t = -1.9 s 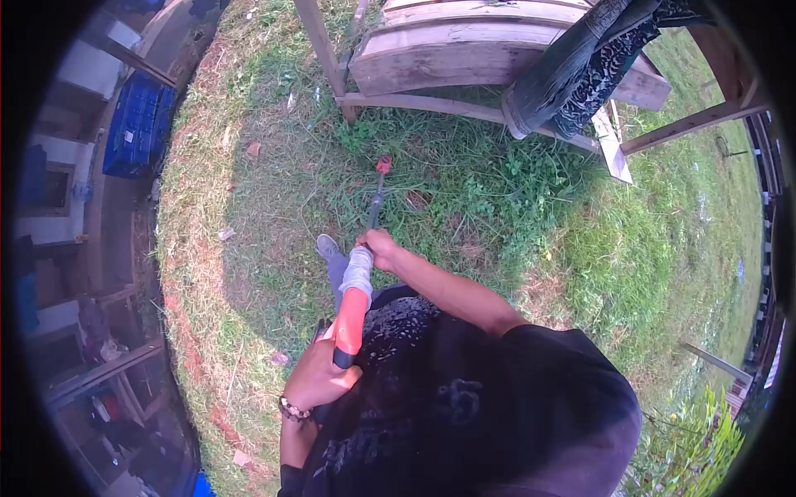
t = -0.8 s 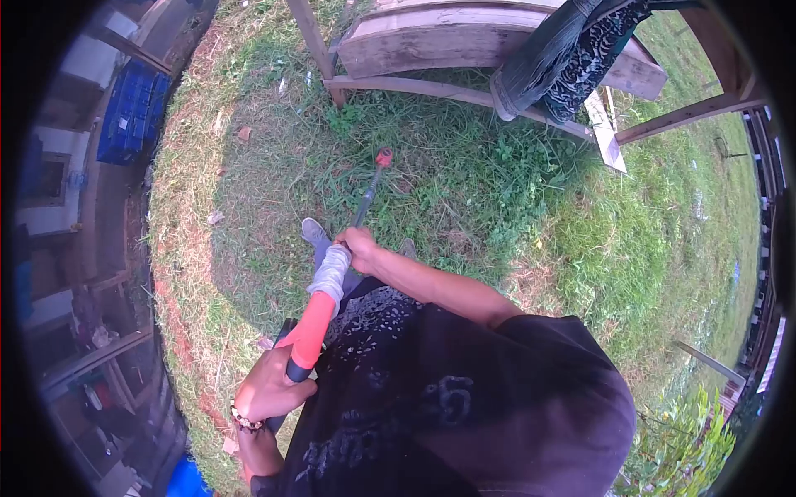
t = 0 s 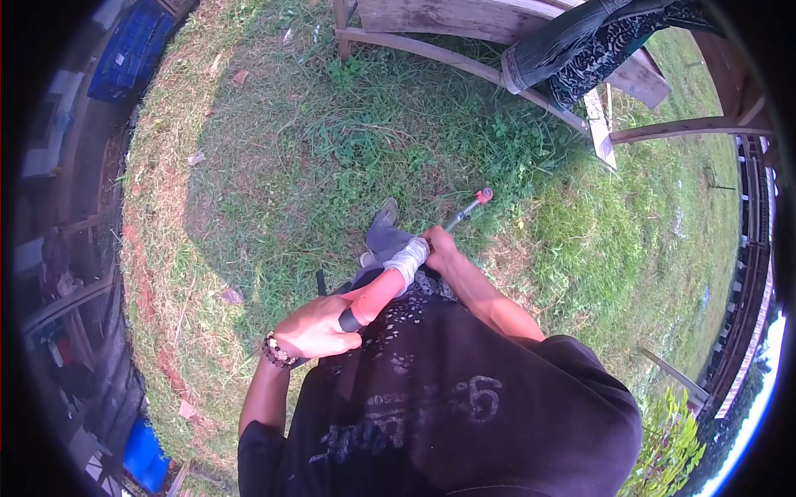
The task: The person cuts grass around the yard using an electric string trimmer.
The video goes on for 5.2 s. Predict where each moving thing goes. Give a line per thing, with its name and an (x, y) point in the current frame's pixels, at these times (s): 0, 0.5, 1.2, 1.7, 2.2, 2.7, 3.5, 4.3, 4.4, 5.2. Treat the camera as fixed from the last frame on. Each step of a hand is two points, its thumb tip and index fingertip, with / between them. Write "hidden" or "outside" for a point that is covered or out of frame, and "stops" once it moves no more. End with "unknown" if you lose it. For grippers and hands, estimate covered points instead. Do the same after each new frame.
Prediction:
orange electric string trimmer: (412, 253) (401, 264) (514, 273) (495, 240) (510, 237) (519, 239) (504, 208) (542, 218) (531, 211) (542, 217)
left hand: (354, 341)/(371, 300) (409, 381)/(402, 366) (503, 340)/(512, 305) (521, 334)/(515, 321) (517, 316)/(515, 303) (520, 308)/(523, 283) (526, 277)/(512, 273) (552, 278)/(545, 265) (545, 271)/(537, 261) (557, 272)/(546, 268)
right hand: (422, 232)/(421, 231) (395, 225)/(392, 227) (506, 251)/(502, 247) (469, 214)/(469, 214) (494, 217)/(492, 215) (503, 219)/(503, 218) (485, 190)/(482, 187) (526, 194)/(524, 199) (511, 186)/(511, 191) (524, 194)/(526, 199)

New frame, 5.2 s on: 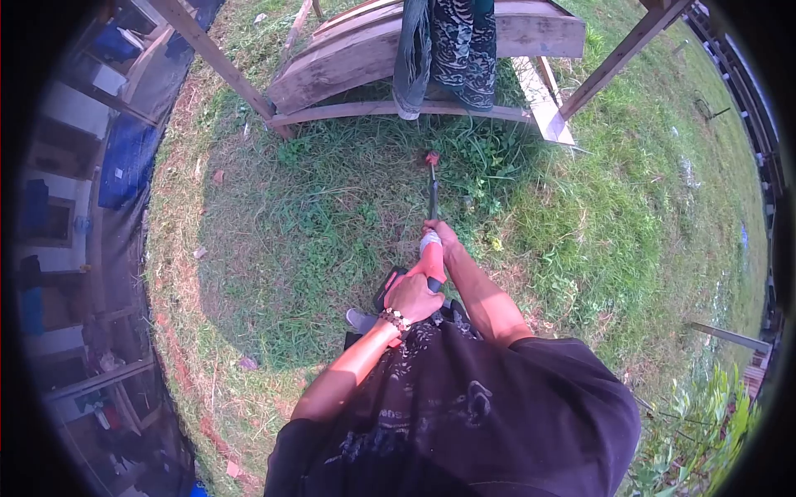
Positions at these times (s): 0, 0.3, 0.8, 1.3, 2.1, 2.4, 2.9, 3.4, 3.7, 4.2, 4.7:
orange electric string trimmer: (430, 239) (474, 245) (463, 263) (408, 271) (432, 336) (413, 333) (401, 307) (441, 337) (444, 329) (427, 282) (449, 308)
left hand: (437, 296)/(427, 294) (460, 297)/(459, 284) (448, 320)/(452, 294) (415, 337)/(412, 308) (387, 387)/(400, 368) (375, 385)/(391, 359) (381, 370)/(370, 359) (395, 378)/(412, 361) (404, 372)/(410, 358) (402, 345)/(409, 324) (414, 353)/(435, 330)
right hand: (424, 219)/(427, 223) (472, 229)/(472, 230) (461, 245)/(464, 249) (400, 248)/(402, 249) (444, 315)/(443, 315) (426, 305)/(427, 309) (405, 278)/(405, 280) (450, 314)/(448, 314) (452, 309)/(451, 310) (426, 258)/(426, 262) (457, 291)/(454, 291)

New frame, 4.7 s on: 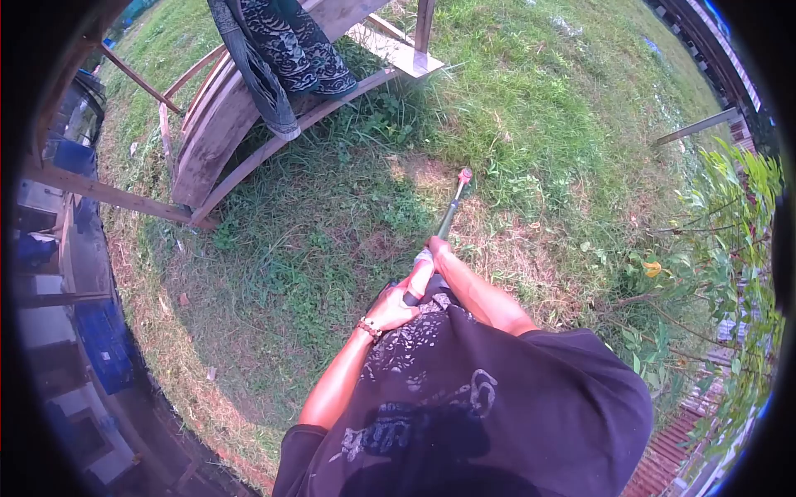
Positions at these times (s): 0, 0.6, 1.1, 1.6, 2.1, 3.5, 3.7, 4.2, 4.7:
orange electric string trimmer: (424, 257) (426, 236) (419, 209) (468, 220) (448, 202) (504, 189) (488, 182) (485, 180) (526, 211)
left hand: (416, 310)/(420, 280) (425, 284)/(426, 247) (436, 262)/(424, 225) (452, 255)/(450, 248) (453, 245)/(449, 225) (503, 212)/(501, 203) (497, 214)/(494, 180) (499, 215)/(492, 184) (522, 208)/(513, 205)
right hand: (425, 242)/(424, 245) (422, 222)/(420, 225) (408, 197)/(408, 199) (473, 215)/(472, 217) (440, 194)/(439, 195) (500, 187)/(501, 189) (480, 178)/(478, 178) (477, 173)/(474, 176) (527, 217)/(523, 218)

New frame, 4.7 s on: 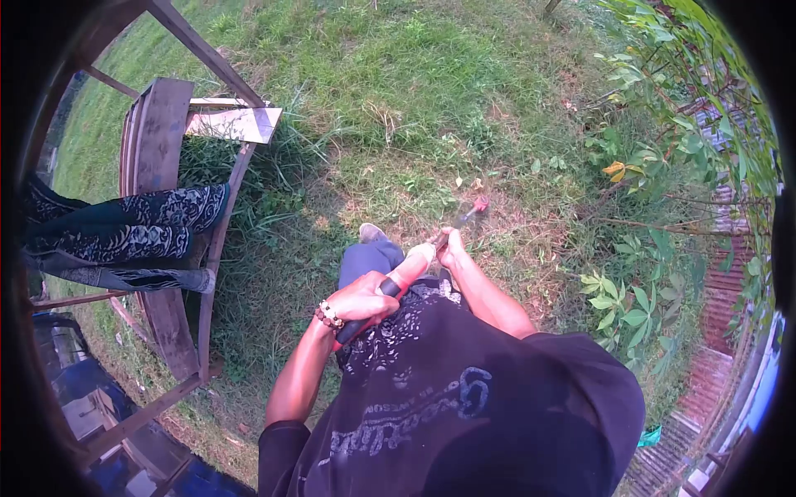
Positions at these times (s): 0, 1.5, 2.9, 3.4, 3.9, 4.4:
orange electric string trimmer: (425, 251) (378, 138) (386, 102) (319, 146) (327, 128) (330, 111)
left hand: (397, 307)/(387, 307) (330, 145)/(327, 144) (365, 97)/(364, 100) (349, 136)/(320, 127) (352, 126)/(345, 134) (343, 119)/(330, 111)
right hand: (442, 228)/(439, 230) (400, 141)/(400, 150) (394, 109)/(399, 117) (307, 156)/(317, 159) (316, 135)/(327, 135) (324, 112)/(333, 113)

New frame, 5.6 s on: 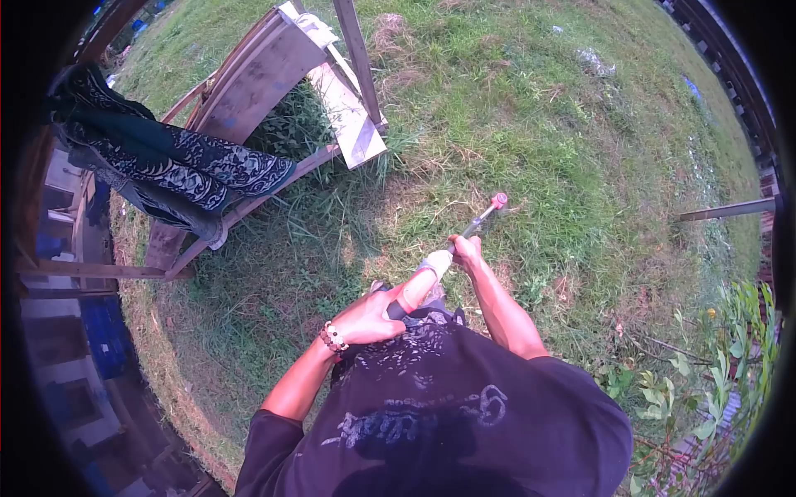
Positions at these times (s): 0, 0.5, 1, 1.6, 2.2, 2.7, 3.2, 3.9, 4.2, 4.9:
orange electric string trimmer: (438, 261) (358, 299) (385, 310) (321, 308) (326, 295) (267, 320) (231, 339) (230, 343) (200, 350) (186, 345)
left hand: (400, 331)/(414, 288) (355, 389)/(354, 337) (344, 389)/(342, 382) (349, 380)/(337, 359) (334, 362)/(330, 360) (285, 373)/(279, 362) (249, 383)/(251, 385) (221, 403)/(224, 391) (204, 393)/(204, 386) (182, 392)/(186, 388)
right hand: (449, 236)/(451, 245) (358, 264)/(364, 271) (397, 281)/(400, 290) (312, 284)/(314, 285) (326, 273)/(327, 273) (270, 299)/(270, 302) (237, 321)/(237, 324) (246, 317)/(247, 320) (208, 330)/(210, 332) (200, 322)/(205, 328)

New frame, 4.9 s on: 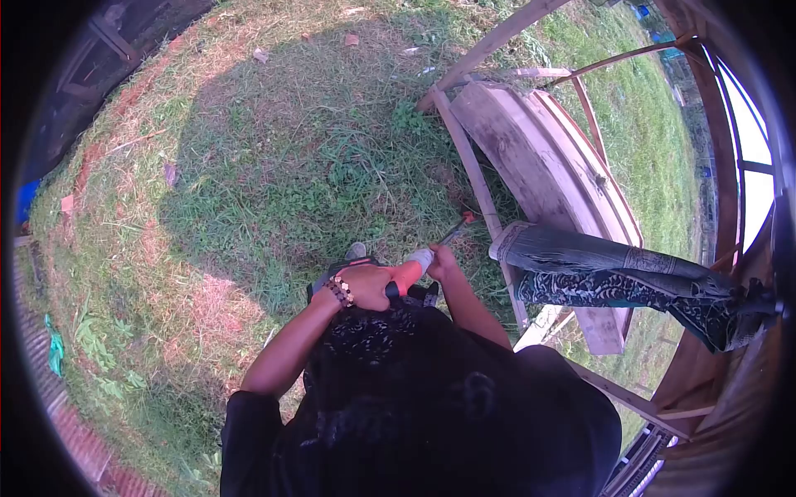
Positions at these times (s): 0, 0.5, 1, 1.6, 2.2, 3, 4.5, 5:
orange electric string trimmer: (420, 258) (404, 253) (237, 114) (112, 102) outside outside outside outside
left hand: (382, 303)/(379, 293) (338, 252)/(344, 233) (153, 96)/(145, 76) unknown
right hand: (427, 243)/(417, 245) (413, 250)/(405, 249) (288, 136)/(282, 139) (173, 89)/(168, 101) outside outside/(158, 5) outside outside

